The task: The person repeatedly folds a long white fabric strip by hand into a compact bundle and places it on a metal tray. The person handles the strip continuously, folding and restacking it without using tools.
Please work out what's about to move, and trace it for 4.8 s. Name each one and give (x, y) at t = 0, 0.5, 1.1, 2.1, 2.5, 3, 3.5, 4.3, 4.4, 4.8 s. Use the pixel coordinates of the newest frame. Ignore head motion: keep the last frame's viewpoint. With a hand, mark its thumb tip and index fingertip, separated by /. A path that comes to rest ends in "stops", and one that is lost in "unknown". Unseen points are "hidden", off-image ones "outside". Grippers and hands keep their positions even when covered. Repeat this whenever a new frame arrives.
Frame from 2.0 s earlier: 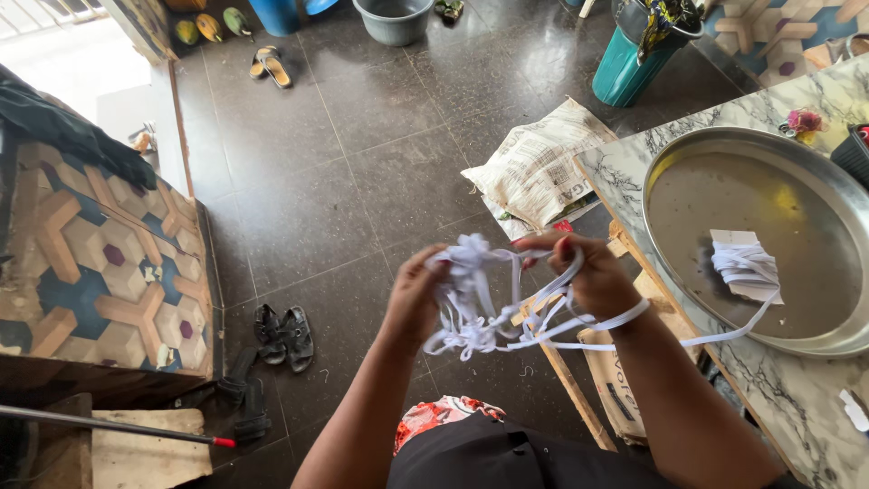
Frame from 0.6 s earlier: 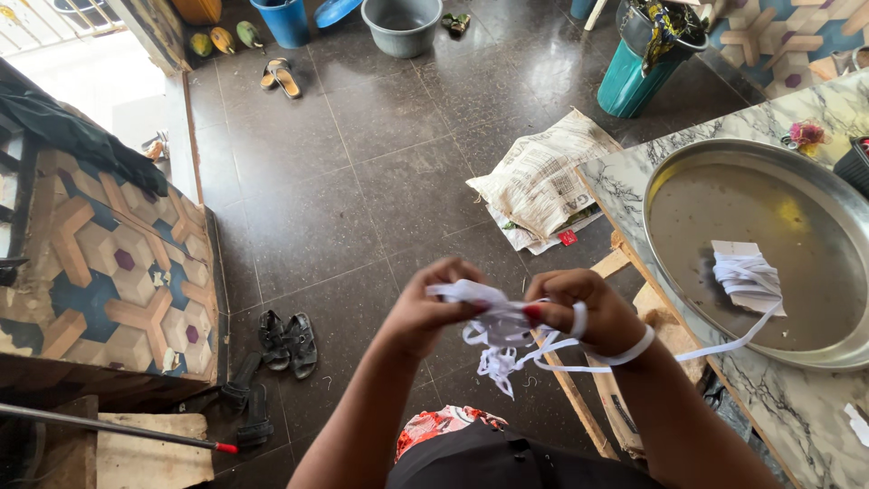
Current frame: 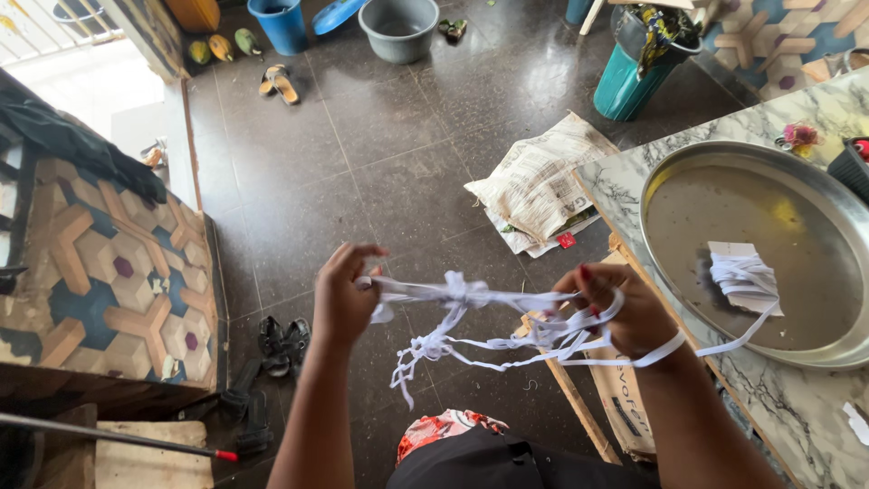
long white fabric strip: (462, 310) (549, 335) (526, 351) (402, 284) (451, 314) (516, 331) (516, 331) (461, 337) (441, 341) (413, 341)
card wound with white strip: (744, 277) (744, 277) (744, 277) (744, 277) (744, 277) (741, 271) (736, 249) (635, 250) (614, 242) (603, 218)
left hand: (381, 261)/(367, 235) (383, 279)/(396, 261) (472, 326)/(462, 324) (334, 279)/(335, 268) (350, 293)/(352, 298) (494, 302)/(479, 284) (653, 260)/(642, 260) (529, 274)/(585, 251) (515, 281)/(568, 263) (530, 290)/(526, 304)
right hand: (583, 274)/(556, 295) (572, 269)/(578, 291) (836, 245)/(762, 308) (571, 316)/(570, 307) (548, 390)/(534, 370) (733, 274)/(797, 258) (727, 254)/(731, 250) (627, 274)/(618, 261) (619, 267)/(607, 253) (621, 257)/(618, 242)

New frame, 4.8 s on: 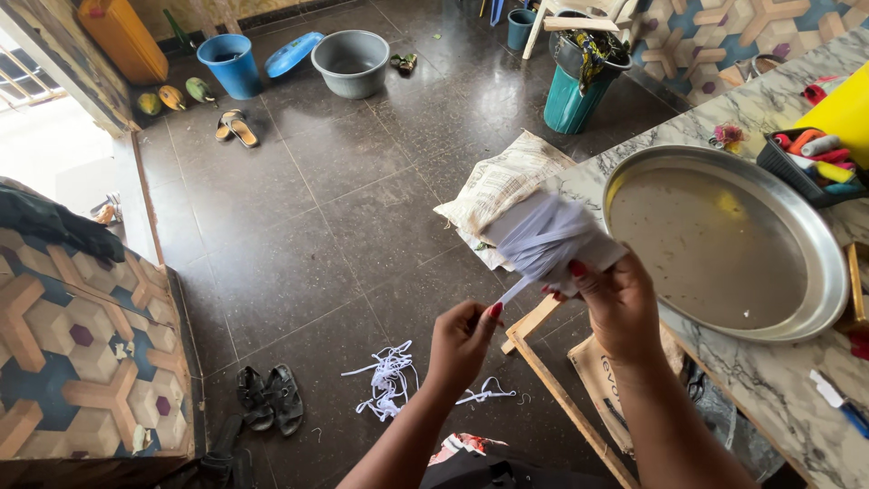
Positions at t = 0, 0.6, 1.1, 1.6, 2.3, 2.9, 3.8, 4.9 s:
long white fabric strip: (388, 378) (403, 412) (428, 416) (421, 388) (421, 393) (447, 395) (447, 397) (444, 387)
card wound with white strip: (550, 240) (494, 393) (552, 378) (619, 249) (613, 350) (626, 256) (656, 260) (652, 314)
left hand: (499, 312)/(498, 326) (436, 248)/(425, 272) (498, 331)/(508, 344) (545, 331)/(550, 355) (541, 327)/(544, 323) (560, 327)/(567, 351) (558, 322)/(572, 353) (541, 299)/(553, 321)
right hand: (578, 271)/(574, 257) (529, 379)/(540, 383) (598, 356)/(569, 341) (619, 273)/(615, 266) (622, 332)/(596, 322) (617, 269)/(611, 260) (656, 273)/(633, 254) (648, 307)/(621, 298)

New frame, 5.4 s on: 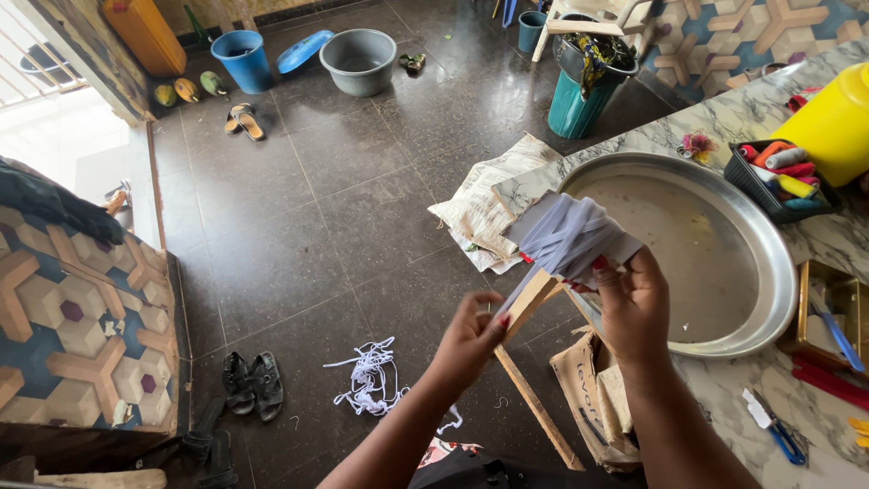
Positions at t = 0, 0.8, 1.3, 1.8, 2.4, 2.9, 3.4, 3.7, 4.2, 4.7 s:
long white fabric strip: (371, 376) (373, 372) (374, 359) (373, 363) (423, 397) (370, 375) (370, 370) (374, 378) (376, 386) (449, 365)
card wound with white strip: (569, 239) (547, 295) (534, 296) (550, 381) (562, 399) (586, 399) (580, 402) (592, 279) (616, 239) (540, 378)
left hand: (497, 310)/(506, 317) (507, 311)/(516, 340) (470, 266)/(474, 294) (506, 310)/(510, 321) (498, 337)/(499, 333) (500, 319)/(528, 348) (520, 319)/(510, 346) (525, 334)/(518, 369) (526, 357)/(531, 380) (470, 243)/(471, 263)
right hand: (595, 261)/(593, 245) (589, 296)/(568, 284) (567, 303)/(566, 303) (590, 359)/(572, 358) (596, 373)/(578, 369) (618, 367)/(588, 349) (620, 370)/(590, 357) (633, 299)/(614, 261) (639, 269)/(639, 257) (573, 374)/(573, 375)

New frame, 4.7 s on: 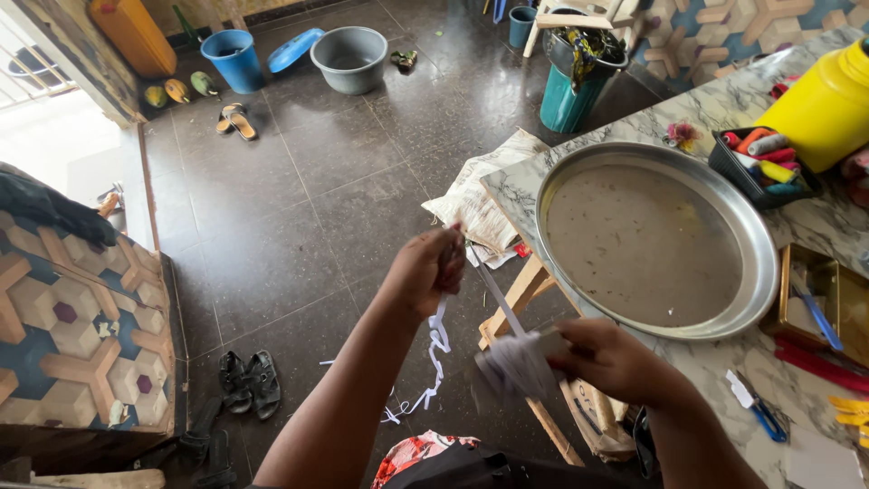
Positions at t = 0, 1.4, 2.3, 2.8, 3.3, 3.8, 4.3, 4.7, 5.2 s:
long white fabric strip: (434, 356) (340, 356) (361, 393) (328, 363) (341, 370) (352, 363) (361, 377) (365, 376) (402, 399)
card wound with white strip: (523, 364) (498, 264) (430, 365) (512, 296) (497, 293) (511, 308) (555, 282) (568, 255) (526, 368)
left hand: (452, 236)/(452, 255) (438, 300)/(438, 313) (428, 295)/(420, 311) (435, 344)/(438, 354) (509, 337)/(512, 321) (456, 283)/(460, 315) (512, 337)/(515, 352) (511, 350)/(508, 378) (470, 256)/(469, 280)
right hand: (555, 359)/(555, 360) (521, 283)/(528, 276) (461, 351)/(452, 342) (553, 290)/(531, 271) (544, 297)/(526, 278) (550, 313)/(551, 314) (602, 294)/(584, 265) (603, 273)/(593, 257) (568, 352)/(551, 342)

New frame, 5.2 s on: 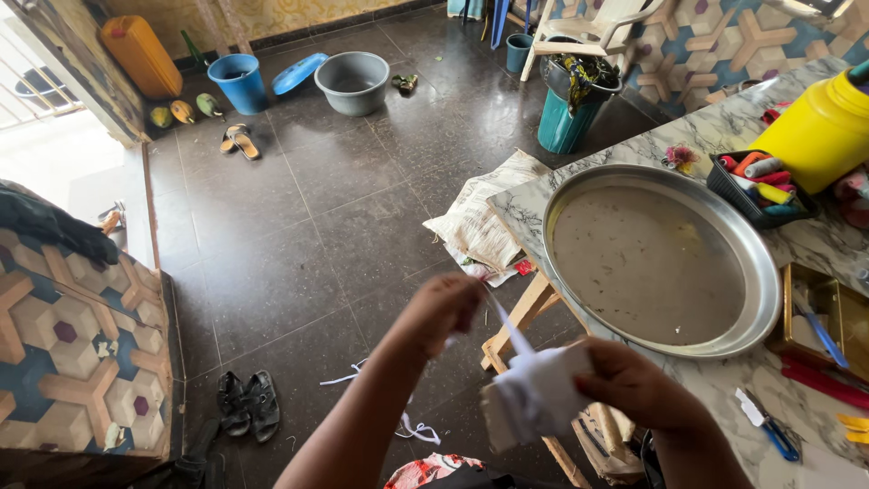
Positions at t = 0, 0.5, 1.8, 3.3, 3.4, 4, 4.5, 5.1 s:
long white fabric strip: (411, 424) (367, 392) (364, 390) (370, 397) (370, 397) (377, 395) (361, 382) (370, 385)
card wound with white strip: (536, 393) (578, 277) (541, 424) (586, 278) (586, 276) (601, 266) (511, 340) (533, 404)
left hand: (480, 279)/(479, 303) (529, 370)/(534, 405) (493, 332)/(490, 321) (516, 377)/(536, 379) (526, 382)/(539, 399) (509, 370)/(511, 380) (464, 290)/(468, 308) (508, 348)/(512, 361)
right hand: (578, 377)/(561, 367) (606, 303)/(605, 291) (578, 396)/(548, 379) (619, 299)/(613, 279) (616, 297)/(615, 279) (624, 290)/(627, 289) (541, 351)/(544, 352) (577, 389)/(554, 378)

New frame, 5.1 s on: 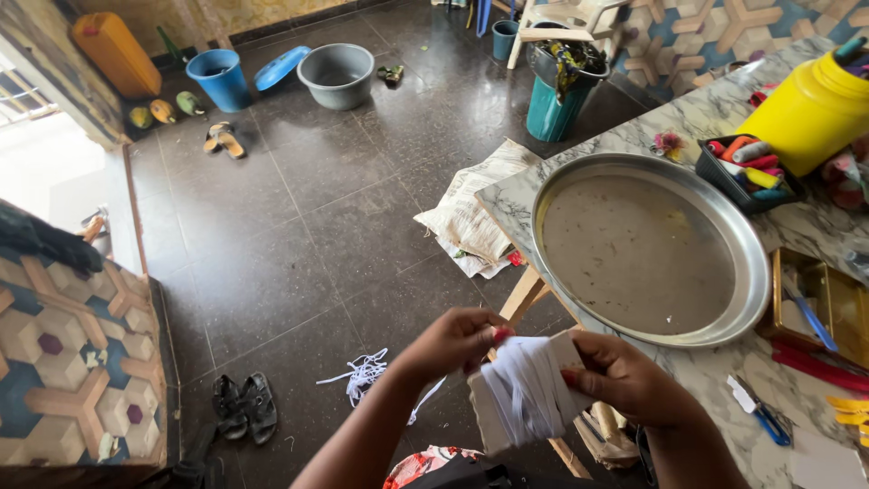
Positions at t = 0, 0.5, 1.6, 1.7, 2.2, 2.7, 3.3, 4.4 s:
long white fabric strip: (364, 375) (368, 382) (380, 389) (372, 382) (344, 368) (323, 372) (364, 362) (471, 419)
card wound with white strip: (527, 390) (543, 307) (472, 345) (465, 376) (483, 306) (491, 278) (512, 367) (541, 367)
left hand: (502, 335)/(506, 347) (516, 345)/(517, 345) (462, 279)/(458, 299) (467, 304)/(457, 317) (465, 360)/(471, 377) (441, 355)/(445, 379) (490, 326)/(497, 318) (514, 301)/(511, 318)
right hand: (571, 374)/(548, 364) (592, 315)/(566, 297) (503, 349)/(505, 351) (499, 362)/(490, 359) (524, 334)/(518, 302) (515, 298)/(517, 290) (559, 347)/(536, 329) (577, 356)/(553, 344)

